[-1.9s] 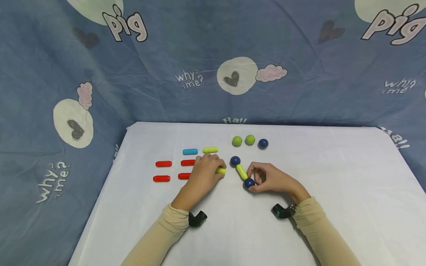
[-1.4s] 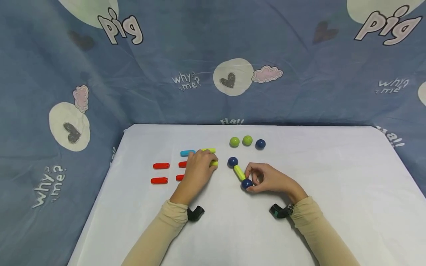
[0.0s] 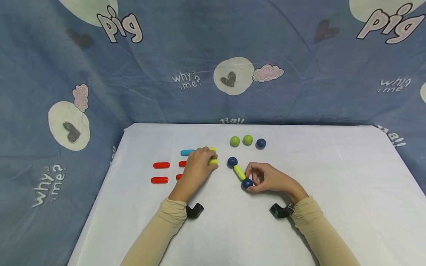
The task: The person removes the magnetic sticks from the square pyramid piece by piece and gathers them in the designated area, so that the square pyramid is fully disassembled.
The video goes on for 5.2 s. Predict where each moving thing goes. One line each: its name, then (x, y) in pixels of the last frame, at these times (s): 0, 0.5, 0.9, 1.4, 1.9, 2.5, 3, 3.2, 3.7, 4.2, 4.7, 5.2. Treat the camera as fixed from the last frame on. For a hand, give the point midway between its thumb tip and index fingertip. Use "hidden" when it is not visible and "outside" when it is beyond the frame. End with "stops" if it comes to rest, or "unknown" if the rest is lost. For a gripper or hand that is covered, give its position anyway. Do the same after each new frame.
yellow magnetic stick: (240, 173) (242, 176) (247, 178) (254, 176) (254, 176) (254, 176) (254, 176) (254, 175) (254, 175) (254, 173) (248, 170) (245, 176)
dark blue magnetic ball: (232, 162) (229, 173) (233, 178) (229, 174) (245, 156) (248, 154) stops
dark blue magnetic ball: (247, 184) (256, 180) (260, 178) (267, 176) (267, 175) (267, 175) (267, 175) (267, 175) (267, 175) (267, 174) (260, 174) (258, 175)
left hand: (212, 162) (227, 174) (231, 180) (227, 175) (242, 157) (244, 153) (244, 153) (244, 153) (248, 158) (251, 175) (245, 172) (242, 177)
right hand: (241, 184) (245, 181) (244, 180) (251, 177) stops

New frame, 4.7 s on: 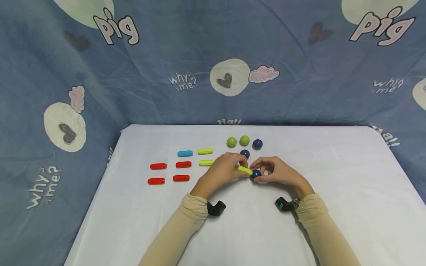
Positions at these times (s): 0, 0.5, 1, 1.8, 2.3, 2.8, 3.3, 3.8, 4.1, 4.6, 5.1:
yellow magnetic stick: (245, 170) (242, 176) (234, 179) (207, 177) stops
dark blue magnetic ball: (256, 174) (254, 175) (256, 174) (256, 175) (256, 175) (256, 174) (256, 175) (256, 168) (258, 162) (260, 157) (260, 157)
left hand: (241, 173) (239, 177) (231, 180) (203, 179) stops
right hand: (247, 173) (245, 175) (247, 175) (247, 175) (247, 174) (247, 174) (247, 175) (248, 168) (251, 161) (253, 157) (254, 157)

